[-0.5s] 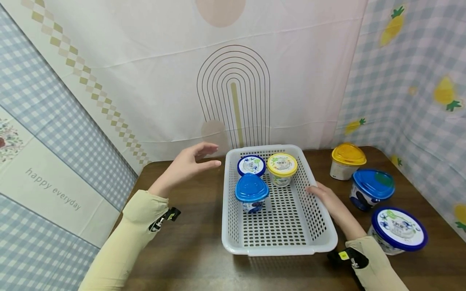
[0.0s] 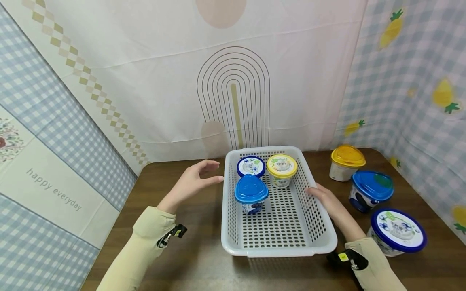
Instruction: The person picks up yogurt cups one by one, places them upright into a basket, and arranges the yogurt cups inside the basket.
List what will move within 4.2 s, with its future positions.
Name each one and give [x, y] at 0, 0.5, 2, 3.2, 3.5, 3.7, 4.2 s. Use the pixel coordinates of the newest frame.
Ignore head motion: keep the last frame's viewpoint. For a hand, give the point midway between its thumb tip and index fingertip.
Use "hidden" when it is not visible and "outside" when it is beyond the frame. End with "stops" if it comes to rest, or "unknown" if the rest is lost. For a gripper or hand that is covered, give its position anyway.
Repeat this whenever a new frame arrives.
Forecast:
left hand: [223, 172] [226, 183] [232, 189] stops

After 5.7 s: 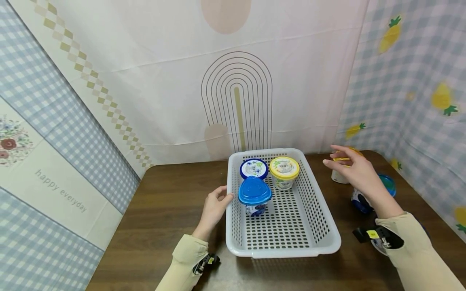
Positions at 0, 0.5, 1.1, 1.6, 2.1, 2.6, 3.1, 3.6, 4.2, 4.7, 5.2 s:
right hand: [328, 152] [343, 152] [405, 152] [434, 155] [428, 177] [416, 198] [407, 213] [406, 220] [406, 223] [405, 224] [406, 227]

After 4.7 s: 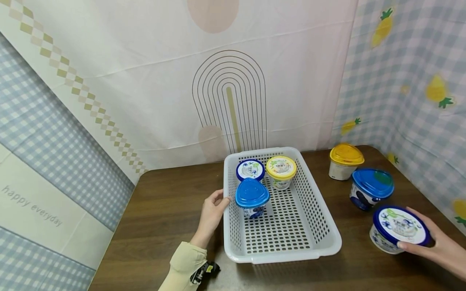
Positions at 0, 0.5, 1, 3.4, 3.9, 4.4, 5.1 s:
round yogurt cup with white lid and dark blue rim: [398, 229] [398, 229] [398, 229] hidden hidden [424, 194] [402, 178]

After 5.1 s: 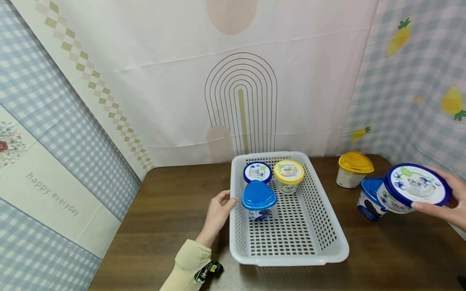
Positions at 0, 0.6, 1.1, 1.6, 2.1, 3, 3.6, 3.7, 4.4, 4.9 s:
round yogurt cup with white lid and dark blue rim: [413, 188] [390, 177] [373, 162] [355, 155] [337, 156] [307, 180] [300, 186] [299, 188] [295, 193] [293, 193]
right hand: [420, 181] [395, 170] [378, 156] [361, 149] [342, 152] [310, 173] [303, 180] [302, 181] [296, 185] [295, 185]

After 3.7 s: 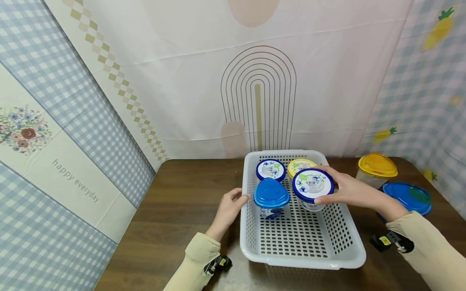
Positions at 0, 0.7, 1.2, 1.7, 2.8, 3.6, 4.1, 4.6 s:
round yogurt cup with white lid and dark blue rim: [313, 188] [309, 194] [307, 194] [306, 194] [306, 197] stops
right hand: [317, 181] [310, 186] [309, 185] [308, 185] [305, 189] [304, 191] stops

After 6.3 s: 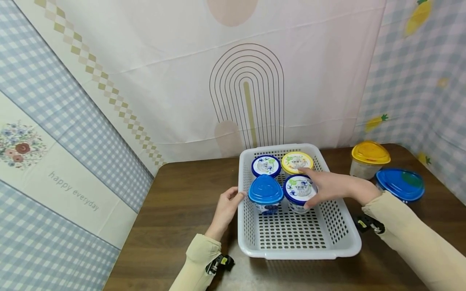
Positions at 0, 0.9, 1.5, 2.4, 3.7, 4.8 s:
right hand: [301, 185] [305, 176] [316, 168] [366, 154] [402, 165] [405, 178]

